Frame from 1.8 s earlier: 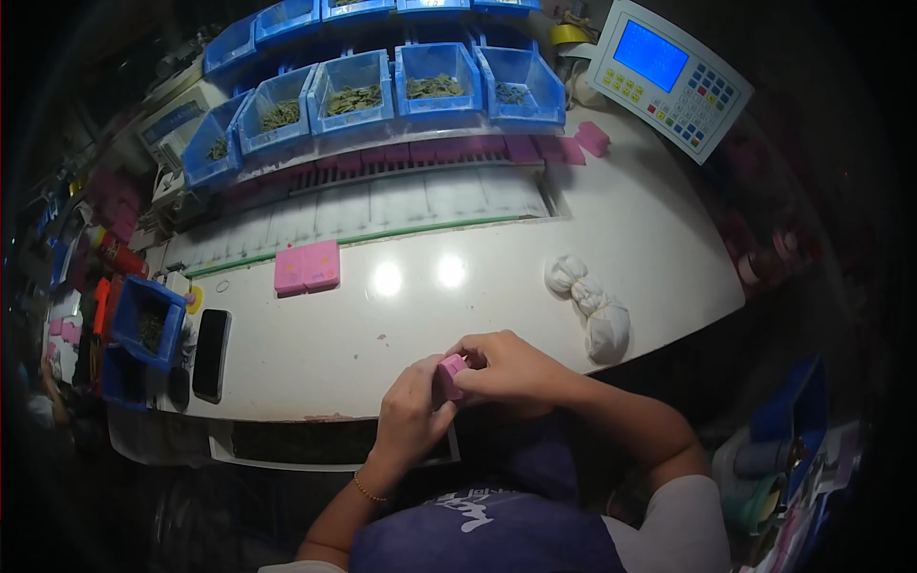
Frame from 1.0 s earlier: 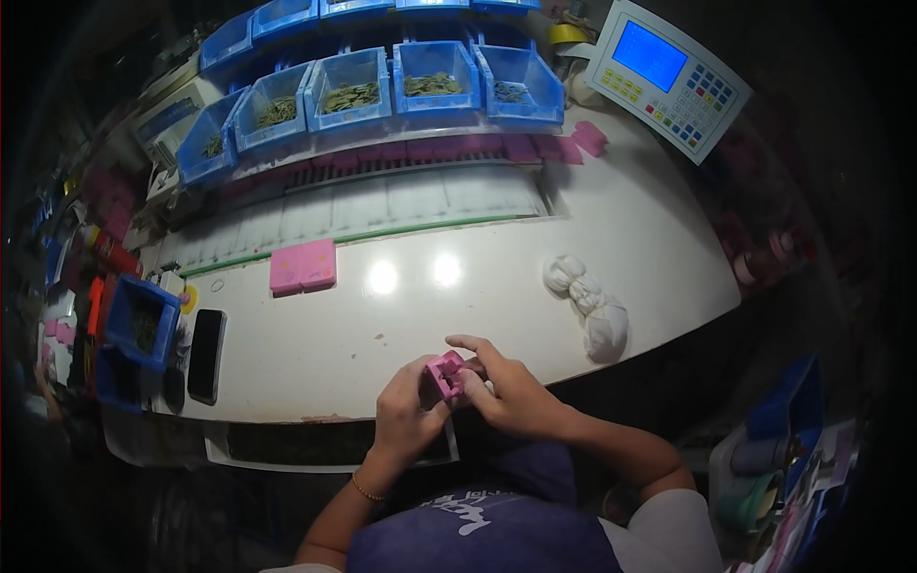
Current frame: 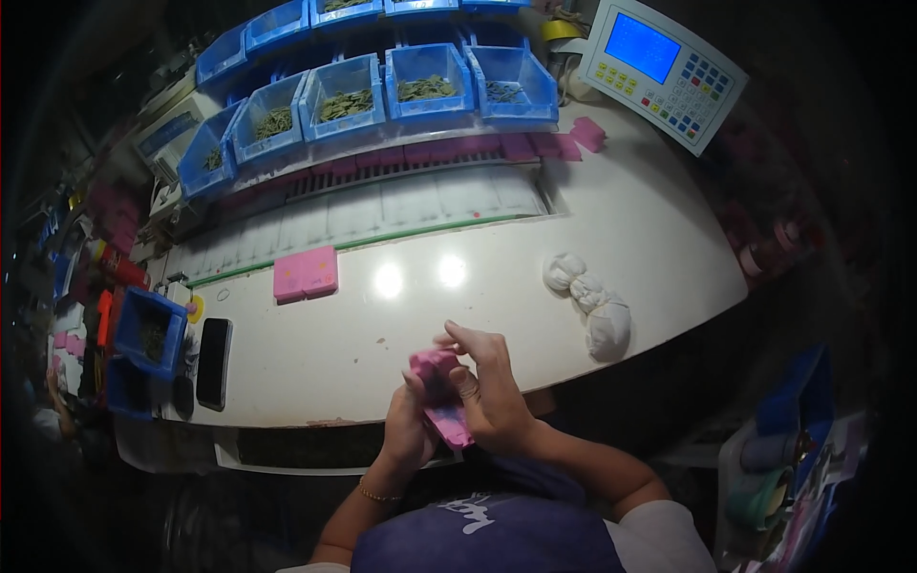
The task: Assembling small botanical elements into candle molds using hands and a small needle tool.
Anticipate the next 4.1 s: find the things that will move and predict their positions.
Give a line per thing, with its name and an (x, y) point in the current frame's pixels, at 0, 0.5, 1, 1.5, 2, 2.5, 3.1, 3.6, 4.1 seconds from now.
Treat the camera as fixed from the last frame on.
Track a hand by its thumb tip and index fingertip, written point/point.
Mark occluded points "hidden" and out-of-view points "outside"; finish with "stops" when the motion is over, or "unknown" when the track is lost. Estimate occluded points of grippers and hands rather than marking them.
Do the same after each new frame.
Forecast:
pink silicone mold with blue-stained interior: (440, 395) (438, 413) (428, 395) (414, 392) (420, 391) (428, 373) (498, 395) (413, 366) (345, 334)
small green botanical piece: hidden hidden (468, 403) (474, 324) (474, 324) (474, 324) (474, 324) (470, 323) (496, 318)
knotted white cloth pouch: (590, 302) (590, 302) (590, 302) (580, 289) (494, 368) (574, 325) (588, 321) stops
left hand: (404, 366)/(455, 352) (421, 368)/(454, 395) (407, 347)/(440, 372) (393, 343)/(437, 351) (393, 348)/(434, 354) (381, 335)/(423, 338) (464, 389)/(458, 374) (416, 375)/(382, 338) (357, 345)/(331, 328)
right hand: (448, 374)/(444, 328) (468, 387)/(461, 369) (470, 406)/(474, 398) (582, 315)/(571, 281) (519, 400)/(493, 362) (534, 367)/(530, 316) (476, 394)/(473, 366) (482, 334)/(486, 323) (508, 323)/(503, 314)

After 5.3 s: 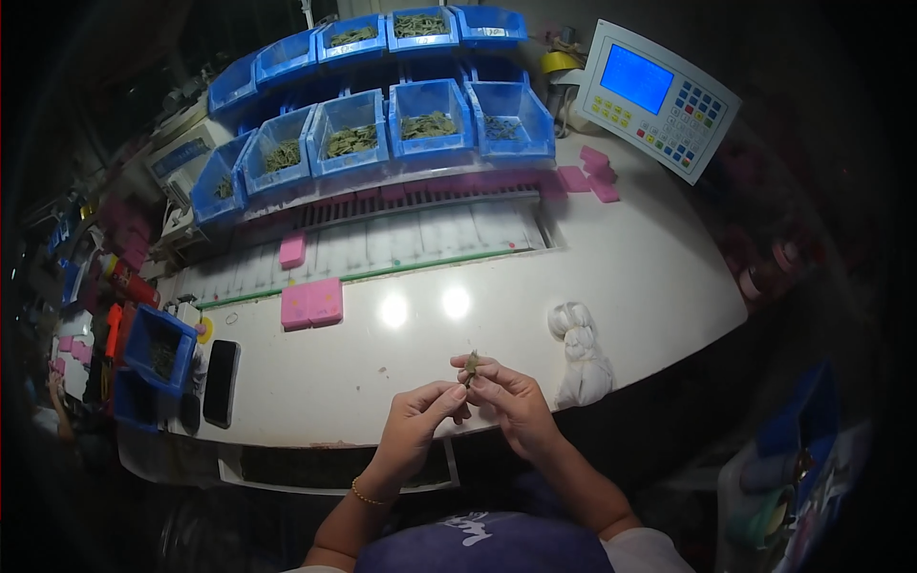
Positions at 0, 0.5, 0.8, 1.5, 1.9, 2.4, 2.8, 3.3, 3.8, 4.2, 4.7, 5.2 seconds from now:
small green botanical piece: (471, 364) (472, 371) (468, 390) (482, 375) (485, 375) (479, 385) (478, 389) (463, 416) (453, 411) (449, 416) stops
left hand: (458, 391)/(473, 395) (457, 401)/(475, 403) (469, 406)/(470, 408) (456, 409)/(459, 425) (414, 468)/(401, 467) (446, 418)/(460, 418) (456, 407)/(464, 397) (471, 439)/(485, 410) (460, 422)/(461, 416) (458, 426)/(456, 424) (457, 425)/(461, 415) (455, 422)/(466, 411)
right hand: (479, 380)/(459, 369) (477, 389)/(457, 385) (473, 397)/(471, 389) (478, 392)/(461, 392) (481, 395)/(464, 389) (478, 406)/(462, 400) (480, 408)/(464, 404) (477, 418)/(462, 438) (478, 422)/(470, 424) (479, 424)/(481, 421) (477, 424)/(479, 417) (472, 431)/(476, 419)

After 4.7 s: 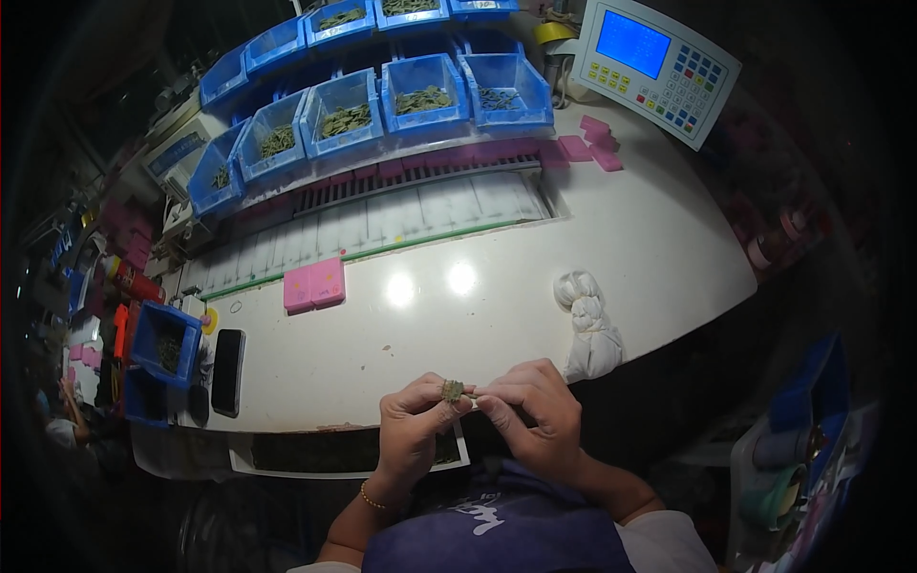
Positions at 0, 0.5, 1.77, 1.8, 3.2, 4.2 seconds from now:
small green botanical piece: (453, 390) (450, 390) (450, 382) (450, 382) (452, 377) (470, 347)
small needle tool: (479, 395) (471, 399) (472, 393) (472, 393) (472, 390) (492, 356)
left hand: (463, 402)/(467, 392) (461, 399)/(472, 387) (455, 392)/(467, 378) (455, 392)/(467, 377) (456, 389)/(463, 376) (474, 355)/(484, 352)
right hand: (483, 400)/(484, 393) (478, 407)/(480, 395) (480, 399)/(480, 388) (480, 399)/(480, 388) (477, 394)/(479, 384) (496, 364)/(501, 351)

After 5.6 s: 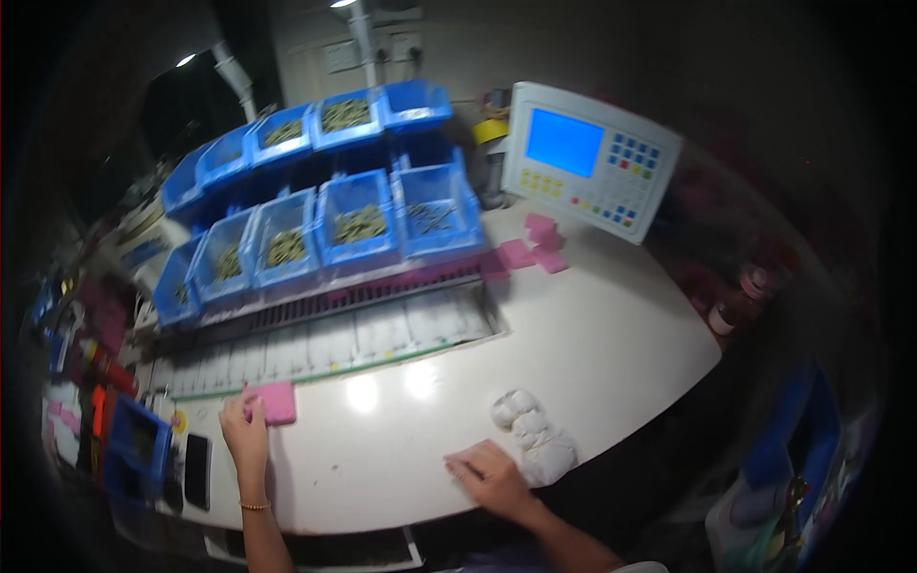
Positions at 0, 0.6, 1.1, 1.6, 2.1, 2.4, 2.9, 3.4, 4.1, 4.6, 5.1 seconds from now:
pink silicone mold with blue-stained interior: hidden hidden hidden (215, 342) (387, 494) (396, 487) (404, 477) (397, 479) (421, 462) (422, 462) (403, 469)
pink rectangular mold block: (255, 405) (284, 402) (302, 397) stops
pink rectangular mold block: (281, 403) (313, 395) (333, 392) stops
left hand: (259, 403)/(254, 401) (280, 407)/(275, 397) (238, 326)/(237, 331) (217, 342)/(209, 342) (395, 518)/(370, 481) (419, 508)/(393, 476) (394, 500)/(378, 464) (372, 497)/(361, 470) (426, 476)/(423, 449) (422, 470)/(422, 449) (382, 484)/(383, 454)
right hand: (453, 469)/(452, 462) (511, 427)/(507, 425) (519, 434)/(520, 429) (503, 434)/(504, 428) (390, 488)/(381, 462) (400, 495)/(398, 463) (443, 465)/(434, 451) (443, 467)/(434, 447) (441, 473)/(434, 457) (440, 472)/(437, 462) (408, 550)/(401, 537)

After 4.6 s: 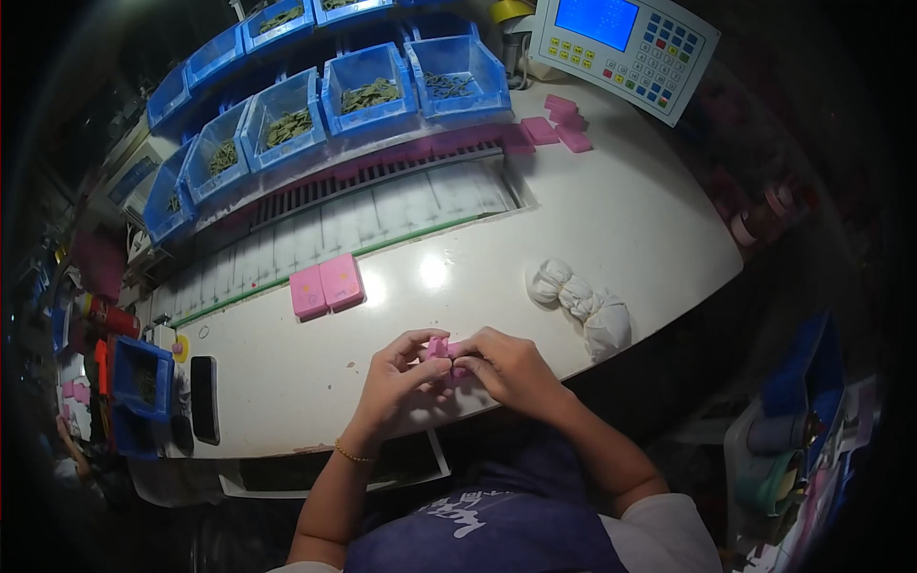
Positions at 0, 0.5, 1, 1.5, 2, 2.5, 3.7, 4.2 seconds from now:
pink silicone mold with blue-stained interior: (444, 352) (424, 362) (422, 362) (426, 360) (432, 350) (424, 378) (381, 411) (393, 445)
left hand: (446, 361)/(443, 338) (402, 382)/(399, 347) (385, 364)/(382, 350) (373, 350)/(381, 338) (393, 362)/(382, 328) (394, 381)/(373, 329) (303, 386)/(322, 360) (322, 408)/(406, 415)
right hand: (464, 363)/(461, 352) (434, 460)/(426, 444) (458, 379)/(459, 346) (461, 376)/(464, 340) (471, 340)/(475, 311) (460, 363)/(442, 348) (428, 440)/(428, 405) (402, 436)/(402, 410)

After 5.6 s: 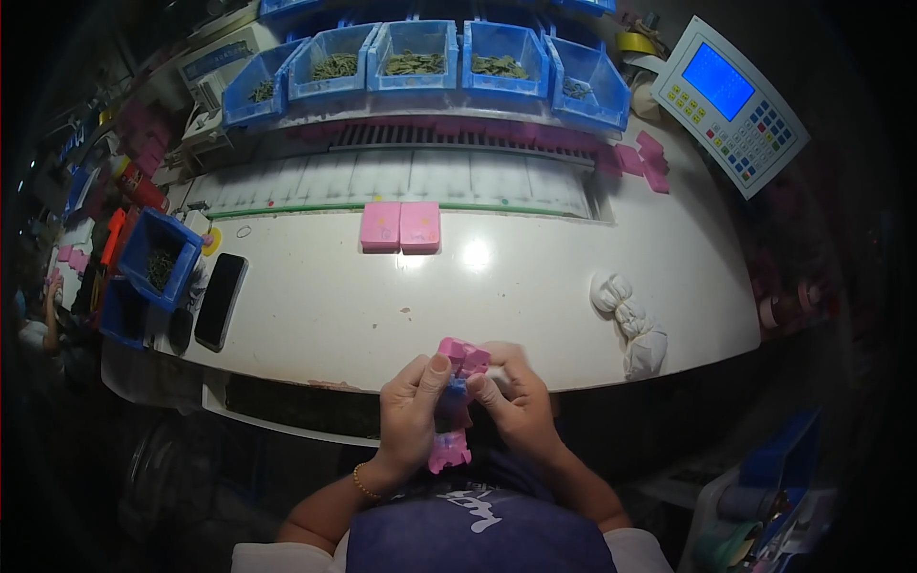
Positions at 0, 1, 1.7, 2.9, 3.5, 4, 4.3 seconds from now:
pink silicone mold with blue-stained interior: (454, 403) (451, 382) (473, 350) (494, 395) (484, 383) (479, 382) (446, 390)
left hand: (439, 357)/(462, 378) (428, 325)/(459, 352) (455, 369)/(471, 320) (496, 408)/(499, 399) (488, 398)/(476, 389) (494, 401)/(470, 399) (463, 396)/(461, 376)
right hand: (474, 381)/(469, 352) (484, 390)/(511, 346) (491, 368)/(488, 348) (474, 326)/(467, 325) (505, 402)/(519, 366) (509, 397)/(507, 372) (508, 386)/(513, 372)

